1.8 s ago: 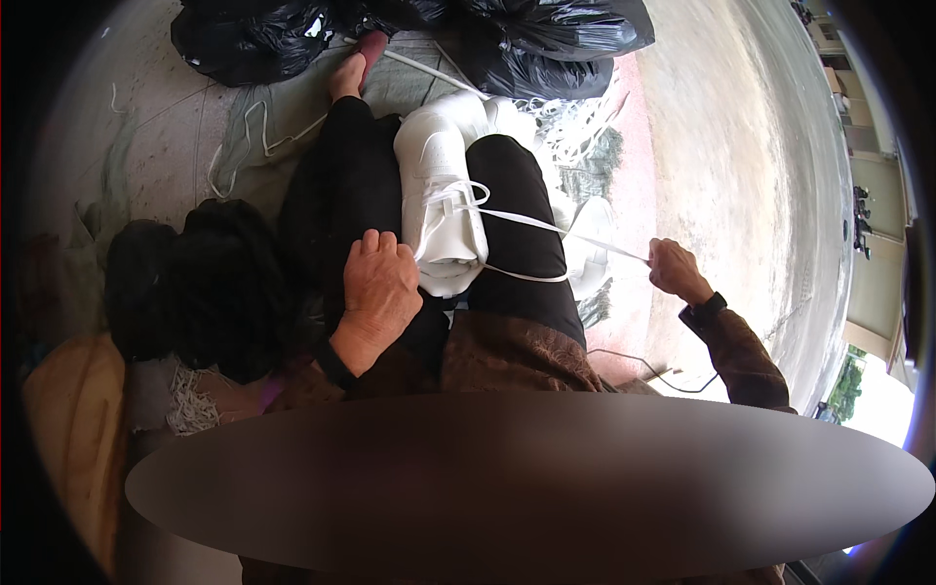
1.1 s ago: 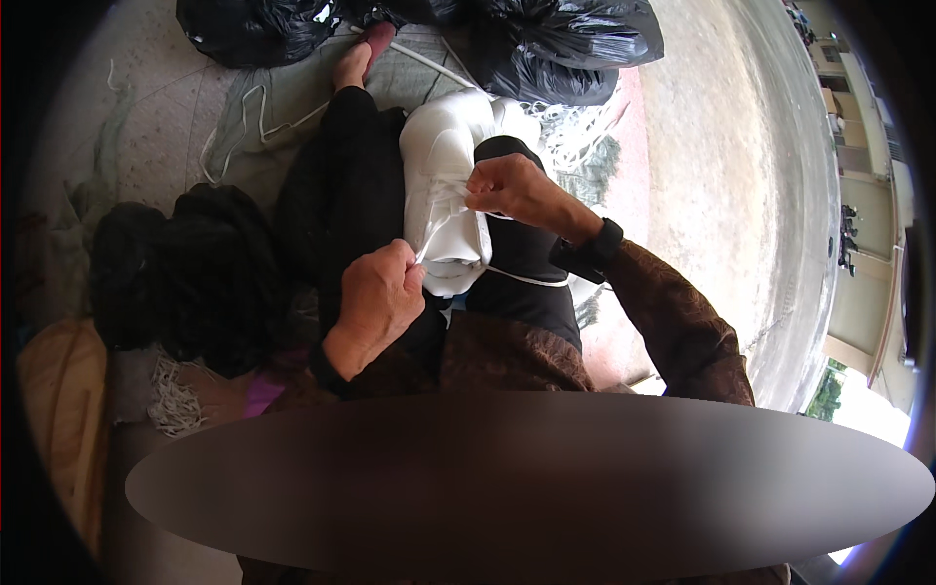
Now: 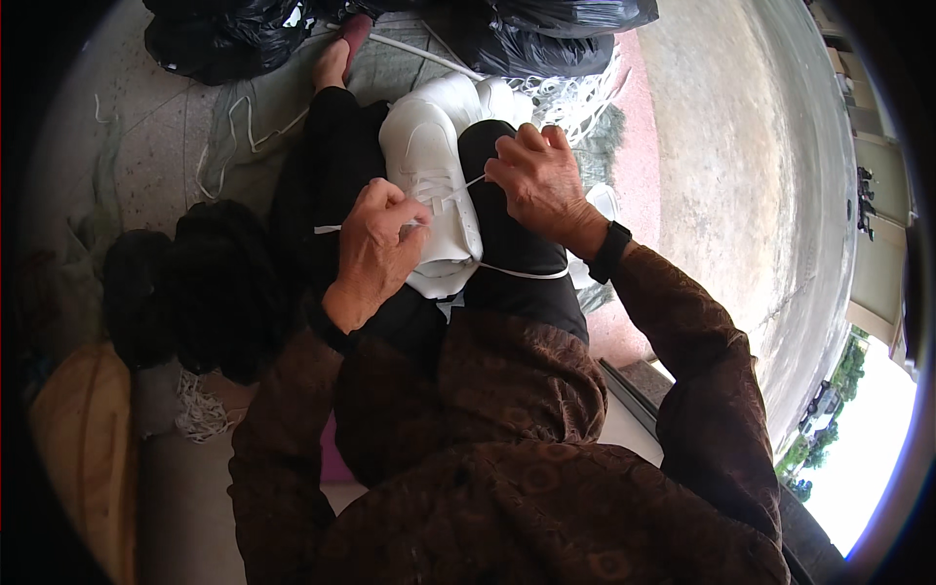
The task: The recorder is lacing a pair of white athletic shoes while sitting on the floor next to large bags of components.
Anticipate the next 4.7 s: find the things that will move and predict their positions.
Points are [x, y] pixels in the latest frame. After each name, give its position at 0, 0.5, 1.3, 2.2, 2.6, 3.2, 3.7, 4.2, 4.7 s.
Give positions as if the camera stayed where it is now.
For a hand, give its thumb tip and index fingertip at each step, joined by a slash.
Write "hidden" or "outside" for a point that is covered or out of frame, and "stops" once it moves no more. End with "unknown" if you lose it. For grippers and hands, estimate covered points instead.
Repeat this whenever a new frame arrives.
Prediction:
white shoelace: [443, 196] [445, 205] [416, 213] [436, 198] [450, 191] [431, 202] [429, 196] [430, 203] [417, 207]
left hand: [421, 232]/[422, 209] [413, 240]/[409, 209] [146, 312]/[152, 317] [385, 217]/[383, 217] [399, 219]/[400, 217] [392, 212]/[389, 207] [393, 230]/[388, 211] [401, 233]/[392, 207] [398, 230]/[378, 195]
right hand: [504, 184]/[497, 176] [519, 178]/[509, 174] [505, 204]/[517, 185] [511, 209]/[514, 212] [500, 204]/[487, 198] [457, 225]/[438, 199] [476, 220]/[469, 193] [474, 210]/[479, 192] [455, 231]/[451, 216]

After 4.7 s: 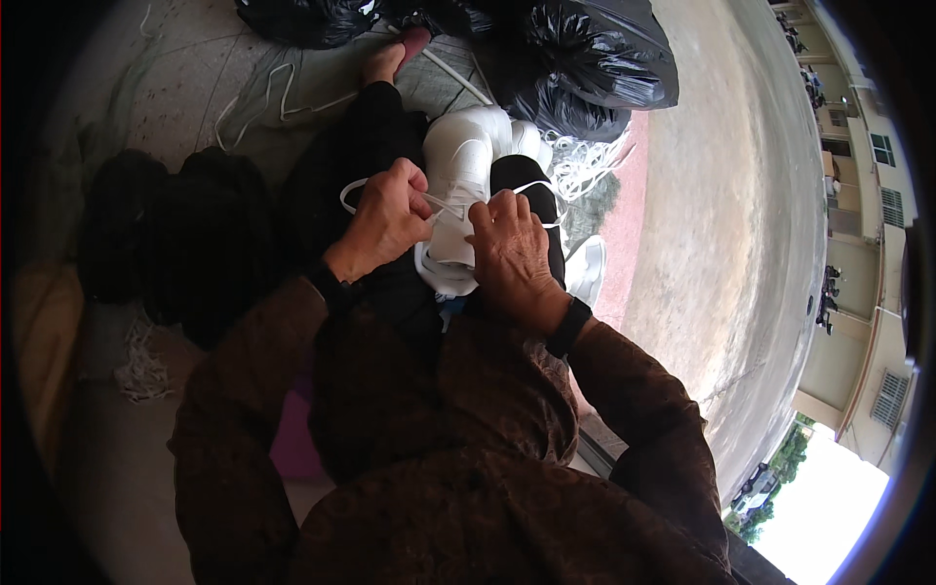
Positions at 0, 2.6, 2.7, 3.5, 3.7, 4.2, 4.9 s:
white sneaker upper: [456, 208] [468, 191] [469, 189] [468, 195] [472, 196] [444, 182] [467, 203]
white shoelace: [452, 206] [469, 204] [472, 205] [458, 217] [466, 216] [420, 210] [450, 219]
left hand: [428, 222]/[421, 185] [484, 266]/[468, 290] [481, 265]/[467, 289] [319, 118]/[283, 123] [443, 212]/[428, 161] [292, 177]/[269, 202] [383, 203]/[388, 213]
right hand: [478, 238]/[481, 222] [481, 210]/[495, 220] [488, 215]/[498, 241] [513, 256]/[515, 247] [507, 250]/[508, 241] [434, 247]/[432, 239] [478, 233]/[490, 225]

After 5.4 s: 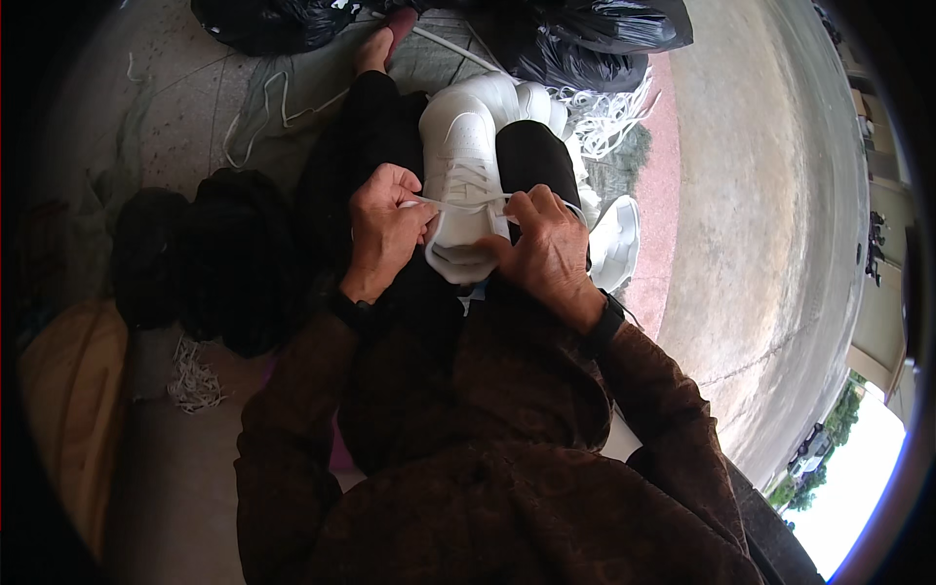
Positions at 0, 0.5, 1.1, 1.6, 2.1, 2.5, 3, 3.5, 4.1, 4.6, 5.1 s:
white shoelace: [464, 200] [470, 197] [458, 190] [463, 181] [454, 215] [467, 222] [455, 216] [477, 211] [464, 206] [447, 218] [460, 213]
left hand: [429, 201]/[420, 187] [433, 212]/[432, 172] [428, 212]/[415, 171] [429, 209]/[408, 179] [447, 304]/[447, 288] [474, 253]/[460, 248] [341, 234]/[328, 249] [444, 249]/[449, 205] [351, 186]/[358, 203] [310, 179]/[321, 200] [417, 233]/[416, 224]
right hand: [489, 240]/[515, 215] [501, 223]/[508, 211] [492, 219]/[494, 213] [451, 215]/[455, 205] [468, 332]/[455, 311] [538, 192]/[534, 206] [515, 213]/[523, 207] [526, 228]/[524, 222] [515, 224]/[518, 222] [504, 233]/[511, 225] [507, 229]/[501, 218]

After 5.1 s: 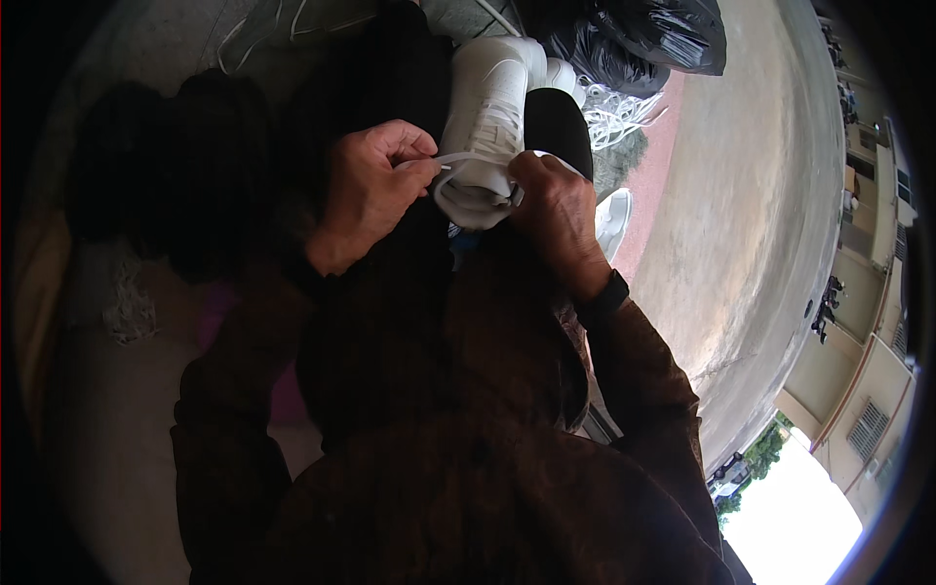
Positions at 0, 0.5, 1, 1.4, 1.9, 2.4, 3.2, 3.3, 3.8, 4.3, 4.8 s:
white sneaker upper: [484, 136] [485, 133] [484, 134] [482, 135] [485, 124] [498, 123] [500, 122] [506, 127] [495, 132] stops
white shoelace: [481, 155] [490, 152] [494, 153] [494, 156] [500, 148] [522, 156] [525, 154] [527, 158] [503, 160] [507, 175] [488, 164]
left hand: [435, 162]/[435, 153] [440, 153]/[432, 130] [441, 149]/[445, 112] [452, 165]/[474, 135] [433, 165]/[461, 154] [471, 165]/[475, 156] [510, 177]/[501, 182] [511, 182]/[503, 189] [455, 203]/[452, 178] [455, 291]/[450, 271] [445, 173]/[443, 168]
right hand: [519, 185]/[517, 172] [467, 253]/[468, 243] [484, 227]/[485, 224] [489, 200]/[497, 197] [483, 201]/[492, 196] [516, 193]/[519, 195] [516, 196]/[521, 201] [512, 195]/[520, 197] [568, 180]/[565, 187] [429, 308]/[434, 310] [534, 153]/[530, 156]

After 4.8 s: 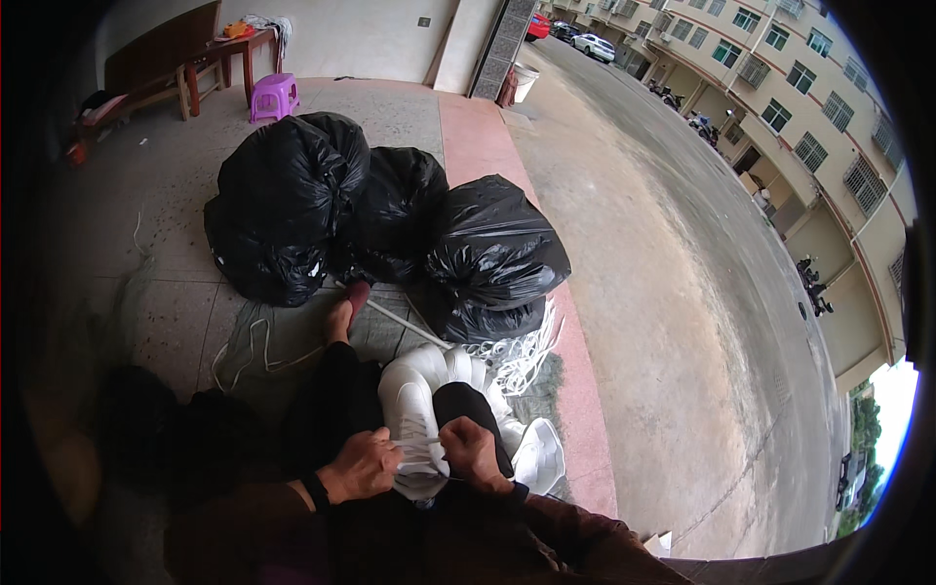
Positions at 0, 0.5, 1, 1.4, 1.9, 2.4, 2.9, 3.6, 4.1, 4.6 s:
white sneaker upper: [538, 456] [538, 456] [538, 456] [545, 461] [543, 444] [521, 418] [454, 447] [463, 471] [414, 450] [422, 456]
strung stack of white sneaker uppers: [461, 366] [461, 366] [461, 366] [461, 366] [461, 366] [461, 366] [461, 366] [515, 418] [493, 398] [493, 398]
left hand: [394, 465]/[392, 462] [402, 475]/[410, 470] [392, 440]/[378, 425] [344, 445]/[339, 441] [465, 482]/[462, 479] [537, 451]/[525, 442] [464, 463]/[461, 448] [465, 494]/[469, 475] [393, 435]/[399, 430] [405, 419]/[407, 416]
right hand: [446, 433]/[446, 436] [418, 488]/[407, 481] [446, 453]/[449, 448] [551, 464]/[560, 468] [580, 448]/[585, 457] [547, 462]/[551, 460] [542, 456]/[545, 427] [530, 512]/[538, 516] [486, 515]/[484, 491] [463, 516]/[457, 503]

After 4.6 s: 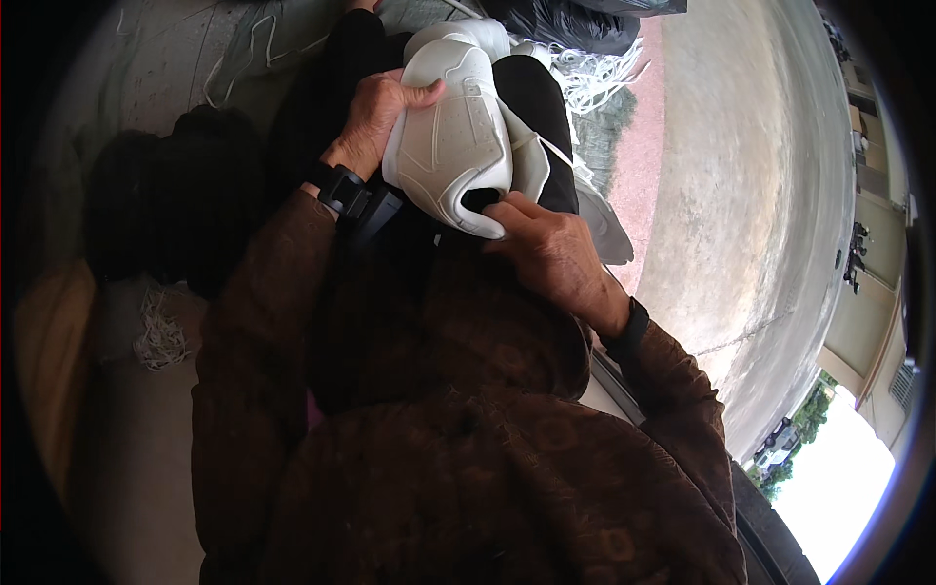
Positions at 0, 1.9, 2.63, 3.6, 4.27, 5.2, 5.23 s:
white sneaker upper: [453, 135] [417, 162] [429, 116] [442, 88] [448, 97] stops
strung stack of white sneaker uppers: [563, 95] [501, 107] [563, 181] stops
white shoelace: hidden hidden [553, 89] [534, 86] [506, 128] [325, 129] [313, 135]
left hand: [437, 83]/[440, 85] [371, 217]/[363, 206] [385, 158]/[393, 161] [415, 129]/[391, 100] [429, 22]/[485, 46] [142, 170]/[142, 194] [134, 177]/[133, 198]
right hand: [493, 242]/[489, 218] [538, 102]/[527, 89] [540, 105]/[539, 98] [479, 143]/[492, 114] [421, 280]/[354, 251] [616, 155]/[609, 155] [607, 157]/[600, 159]

